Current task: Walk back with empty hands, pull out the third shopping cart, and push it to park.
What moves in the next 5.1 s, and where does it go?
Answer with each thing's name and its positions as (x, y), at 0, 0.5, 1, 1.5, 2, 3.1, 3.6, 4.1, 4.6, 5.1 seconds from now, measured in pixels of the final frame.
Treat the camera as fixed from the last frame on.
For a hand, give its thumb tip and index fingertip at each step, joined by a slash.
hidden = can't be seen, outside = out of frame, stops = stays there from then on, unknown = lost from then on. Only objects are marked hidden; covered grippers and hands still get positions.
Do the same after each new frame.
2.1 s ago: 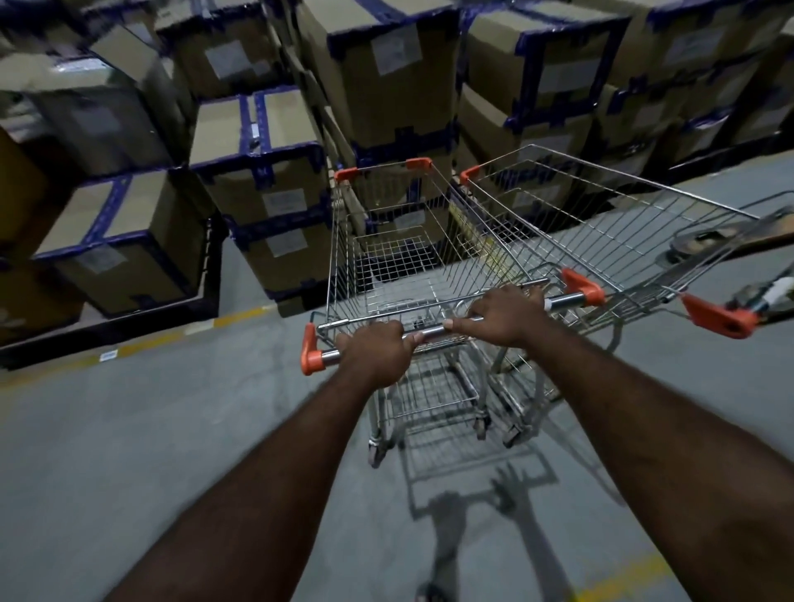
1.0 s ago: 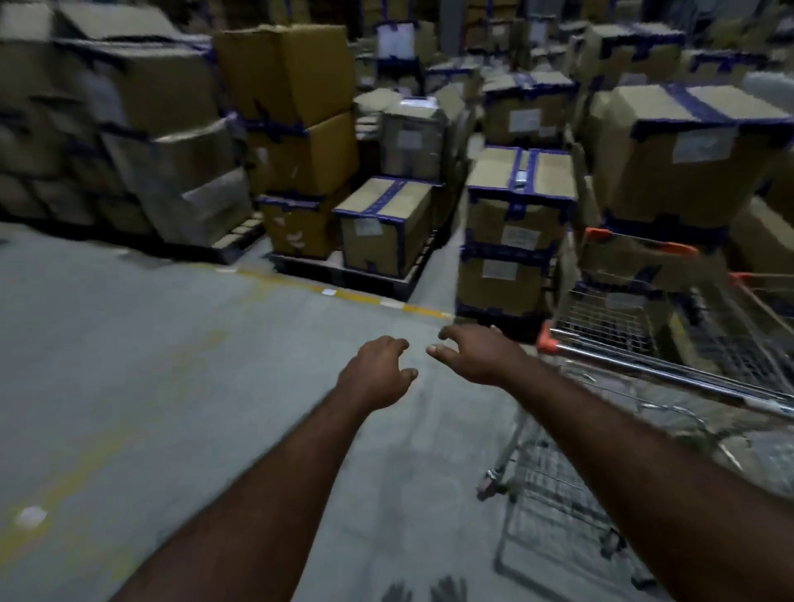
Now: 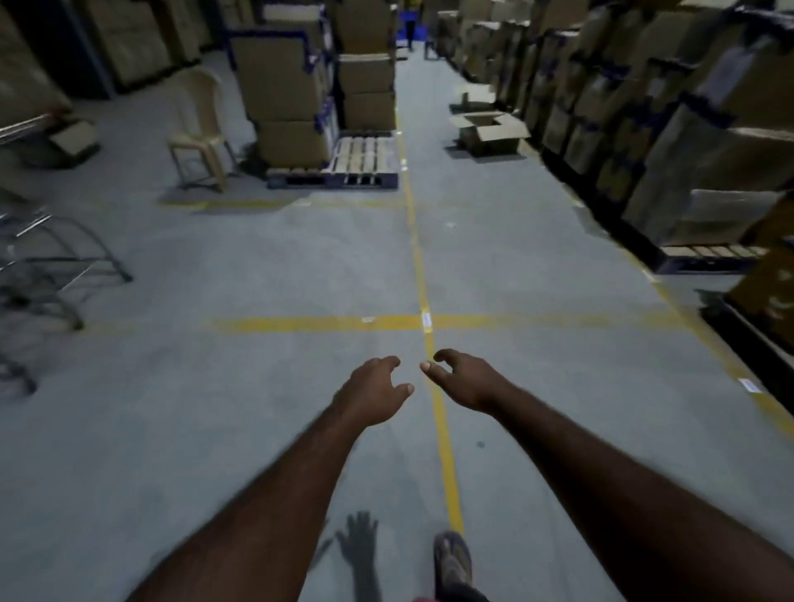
wire shopping cart missing one orange corner: (31, 217) (31, 217) (31, 217) (31, 217) (31, 217) (31, 217) (31, 217) outside (3, 216) (37, 202)
left hand: (411, 385)/(394, 358) (353, 355)/(337, 344) (282, 300)/(266, 298) (190, 264)/(183, 270) (121, 234)/(120, 243) (49, 155)/(51, 161) (13, 132)/(18, 142) outside outside outside
right hand: (422, 362)/(436, 356) (354, 334)/(364, 336) (291, 287)/(301, 292) (207, 257)/(222, 263) (138, 223)/(153, 224) (58, 151)/(71, 155) (19, 124)/(30, 127) (5, 124)/(26, 128) (1, 124)/(22, 131) (6, 123)/(32, 135)

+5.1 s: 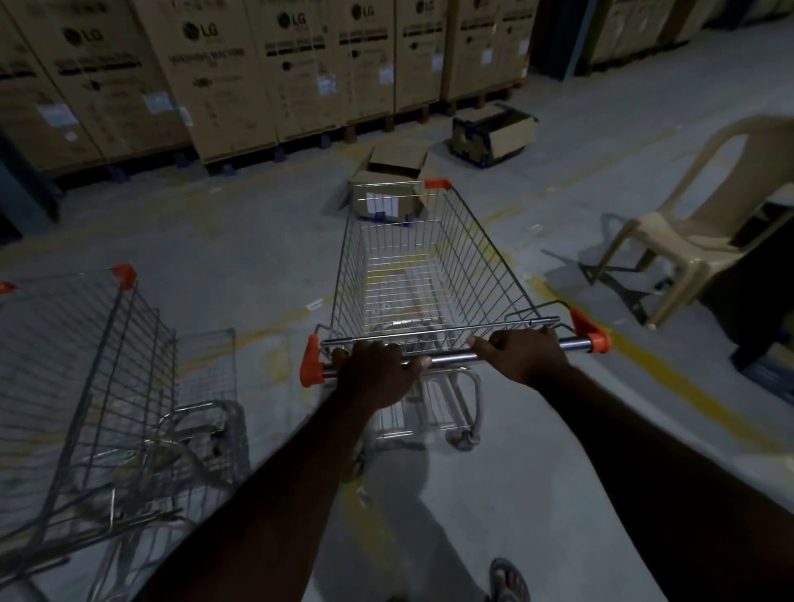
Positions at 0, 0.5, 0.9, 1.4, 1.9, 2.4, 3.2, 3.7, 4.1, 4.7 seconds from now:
wire shopping cart missing one orange corner: (418, 304) (479, 304) (542, 315) (637, 335) (751, 357) outside outside outside outside hidden
left hand: (430, 356)/(393, 371) (484, 358)/(447, 358) (536, 364)/(497, 361) (620, 381)/(569, 374) (707, 393)/(647, 384) outside/(731, 393) outside outside outside outside
right hand: (467, 337)/(492, 358) (518, 355)/(555, 387) (575, 368)/(607, 410) (660, 393)/(698, 453) (750, 414)/(781, 482) outside outside outside outside outside

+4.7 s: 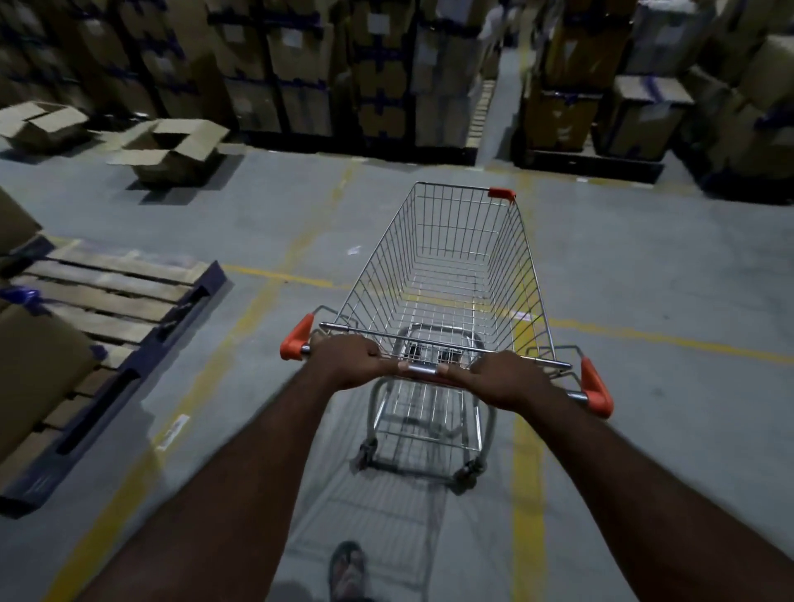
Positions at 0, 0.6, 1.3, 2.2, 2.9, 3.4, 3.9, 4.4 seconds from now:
wire shopping cart missing one orange corner: (448, 313) (521, 260) (636, 232) (783, 192) outside outside outside outside
left hand: (411, 361)/(367, 375) (485, 285)/(454, 292) (598, 250)/(561, 252) (764, 204)/(719, 212) outside/(790, 172) outside outside outside
right hand: (438, 370)/(482, 397) (506, 297)/(540, 340) (619, 259)/(650, 303) (793, 217)/outside outside outside outside outside

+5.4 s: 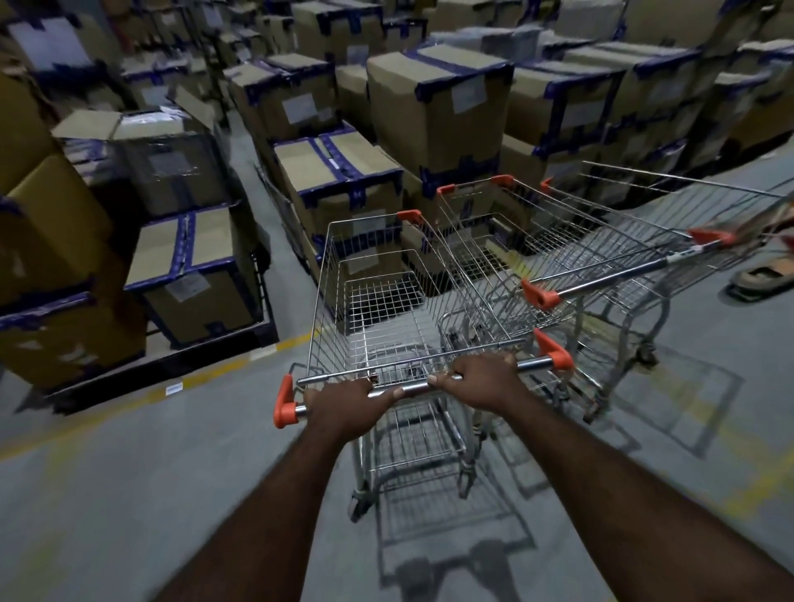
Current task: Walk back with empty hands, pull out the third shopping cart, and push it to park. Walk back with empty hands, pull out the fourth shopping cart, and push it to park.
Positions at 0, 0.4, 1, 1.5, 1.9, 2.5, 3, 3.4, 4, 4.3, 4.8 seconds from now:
left hand: (407, 385)/(371, 406) (409, 371)/(379, 389) (374, 355)/(361, 353) (111, 425)/(100, 428) outside unknown
right hand: (428, 371)/(451, 378) (434, 353)/(454, 363) (402, 335)/(417, 327) (121, 403)/(176, 379) outside unknown

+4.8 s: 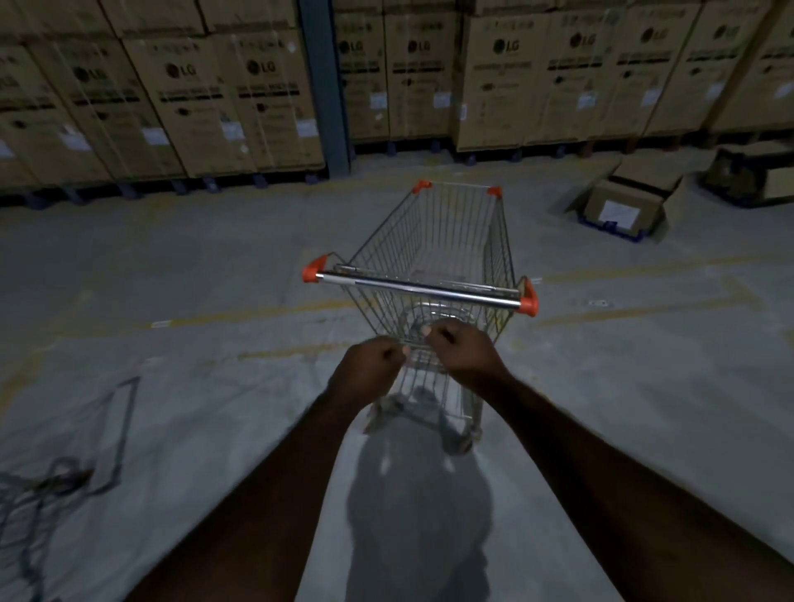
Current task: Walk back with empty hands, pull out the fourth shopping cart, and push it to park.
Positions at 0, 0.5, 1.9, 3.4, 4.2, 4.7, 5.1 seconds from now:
wire shopping cart with orange corners: (434, 285) (444, 288) (536, 326) (695, 449) outside outside outside
left hand: (408, 347)/(398, 366) (381, 283)/(375, 288) (450, 291)/(447, 292) (592, 361)/(578, 359) (788, 504)/(752, 483) outside outside
right hand: (425, 329)/(431, 348) (417, 277)/(434, 297) (471, 296)/(497, 335) (601, 367)/(613, 441) outside outside outside

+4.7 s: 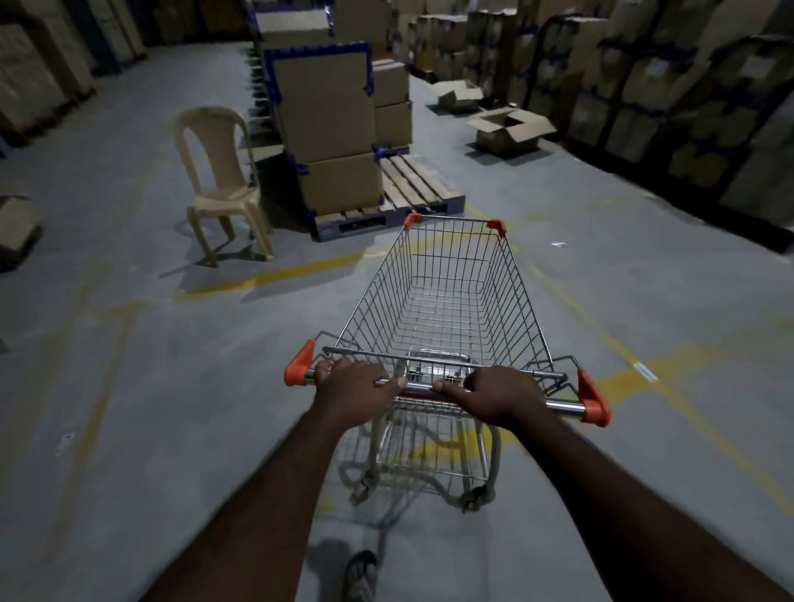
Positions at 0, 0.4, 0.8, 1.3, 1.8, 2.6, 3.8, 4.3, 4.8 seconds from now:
wire shopping cart with orange corners: (443, 340) (491, 308) (539, 297) (617, 317) (752, 335) outside outside outside outside
left hand: (404, 376)/(381, 388) (452, 332)/(430, 343) (501, 317)/(474, 322) (568, 328)/(541, 325) (693, 340)/(650, 333) outside outside outside outside
right hand: (432, 386)/(482, 407) (475, 348)/(517, 377) (516, 333)/(551, 374) (579, 343)/(611, 396) (705, 359)/(738, 418) outside outside outside outside

